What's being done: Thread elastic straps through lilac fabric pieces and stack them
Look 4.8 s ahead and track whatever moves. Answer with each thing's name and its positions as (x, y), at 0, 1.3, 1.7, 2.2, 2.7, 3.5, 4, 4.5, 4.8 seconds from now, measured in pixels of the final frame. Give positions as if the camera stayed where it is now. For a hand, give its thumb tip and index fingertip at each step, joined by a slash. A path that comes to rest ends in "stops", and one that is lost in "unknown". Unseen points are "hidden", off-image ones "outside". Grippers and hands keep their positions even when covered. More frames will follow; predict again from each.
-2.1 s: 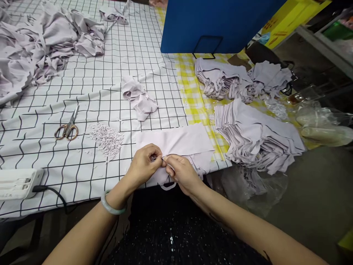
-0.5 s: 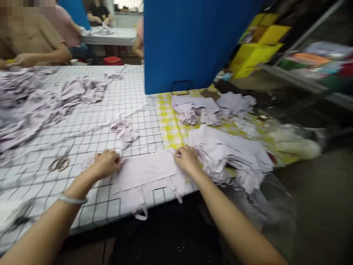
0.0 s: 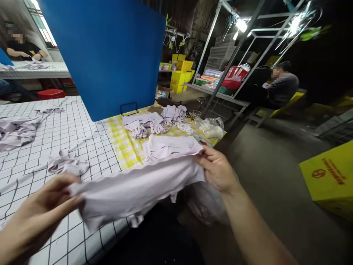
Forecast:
lilac fabric piece with straps: (141, 188) (175, 153) (177, 145) stops
lilac fabric piece with straps: (67, 163) (67, 163) (67, 163) (67, 163) (67, 163) (67, 163) (67, 163) (59, 165) (62, 170)
left hand: (83, 193)/(80, 184) (164, 145)/(162, 138) (166, 174)/(169, 172) (164, 158)/(164, 153) (196, 145)/(190, 139) (141, 168)/(136, 159) (80, 180)/(76, 171) (66, 176)/(67, 162) (73, 176)/(77, 167)
right hand: (191, 156)/(189, 151) (187, 140)/(187, 136) (169, 143)/(164, 139) (189, 132)/(184, 128) (200, 171)/(199, 170) (152, 181)/(150, 175) (84, 187)/(67, 176) (86, 185)/(77, 170) (80, 183)/(75, 178)

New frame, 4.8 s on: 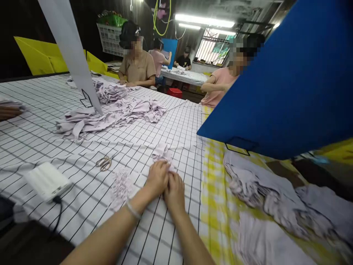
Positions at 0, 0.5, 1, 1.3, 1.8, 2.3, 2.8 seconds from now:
lilac fabric piece with straps: (164, 158) outside (163, 251) (165, 251) (161, 263) (186, 243) outside
left hand: (167, 173)/(173, 167) outside/(197, 248) (152, 225)/(155, 211) (162, 215)/(168, 203) (150, 207)/(162, 197) (132, 223)/(145, 210) (128, 244)/(148, 231)
right hand: (167, 183)/(166, 174) (242, 261)/(227, 237) (187, 264)/(188, 252) (214, 262)/(213, 262) (190, 253)/(188, 249) outside outside

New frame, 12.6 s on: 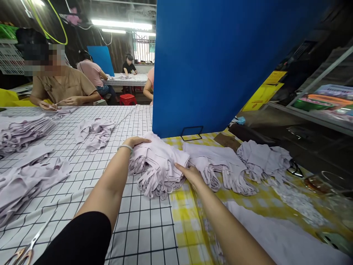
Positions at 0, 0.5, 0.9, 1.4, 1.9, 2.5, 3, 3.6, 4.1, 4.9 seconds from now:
stack of lilac fabric pieces: (157, 163) (156, 164) (156, 163) (154, 161) (159, 154) (163, 154) (160, 156) stops
left hand: (151, 140)/(144, 142) (150, 141)/(146, 143) (150, 141)/(148, 143) (141, 141)/(139, 143) (139, 140)/(134, 135) (174, 145)/(174, 141) (173, 145)/(173, 142) (175, 145)/(172, 140) (152, 142)/(152, 139) (155, 152)/(157, 147)

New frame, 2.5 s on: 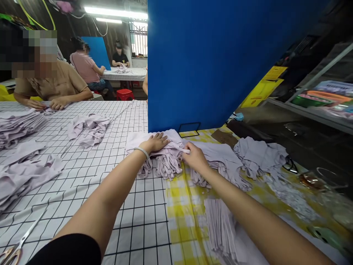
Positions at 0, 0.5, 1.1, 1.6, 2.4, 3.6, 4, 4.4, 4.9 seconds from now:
lilac fabric piece with straps: hidden hidden hidden hidden hidden hidden (122, 122) (132, 169) outside
left hand: (170, 142)/(170, 138) (169, 142)/(169, 139) (171, 142)/(169, 137) (147, 139)/(148, 136) (150, 149)/(153, 144) unknown
right hand: (184, 154)/(185, 153) (178, 156)/(181, 158) (178, 169)/(176, 166) (151, 166)/(149, 163) (171, 161)/(171, 164) (140, 196)/(137, 192) (139, 196)/(136, 192) (147, 171)/(150, 162) outside/(154, 233)

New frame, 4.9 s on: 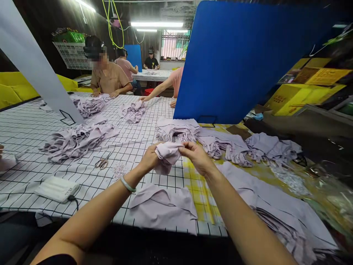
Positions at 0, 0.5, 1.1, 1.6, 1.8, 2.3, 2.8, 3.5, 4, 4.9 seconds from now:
lilac fabric piece with straps: (167, 155) (187, 151) (172, 164) (171, 164) (171, 164) (164, 163) (162, 164) (174, 163) (171, 164) (174, 166)
left hand: (170, 152)/(171, 147) (179, 167)/(183, 161) (154, 151)/(154, 150) (157, 171)/(155, 167) (160, 169)/(159, 167) (136, 162)/(139, 160) (143, 156)/(141, 154) (146, 151)/(148, 143) (165, 159)/(171, 156) (174, 151)/(176, 146)
right hand: (178, 148)/(180, 147) (195, 134)/(197, 126) (199, 156)/(196, 147) (197, 169)/(194, 164) (194, 166)/(194, 164) (193, 166)/(191, 164) (182, 158)/(186, 158) (198, 150)/(202, 149) (184, 166)/(188, 168) (196, 196)/(196, 187)

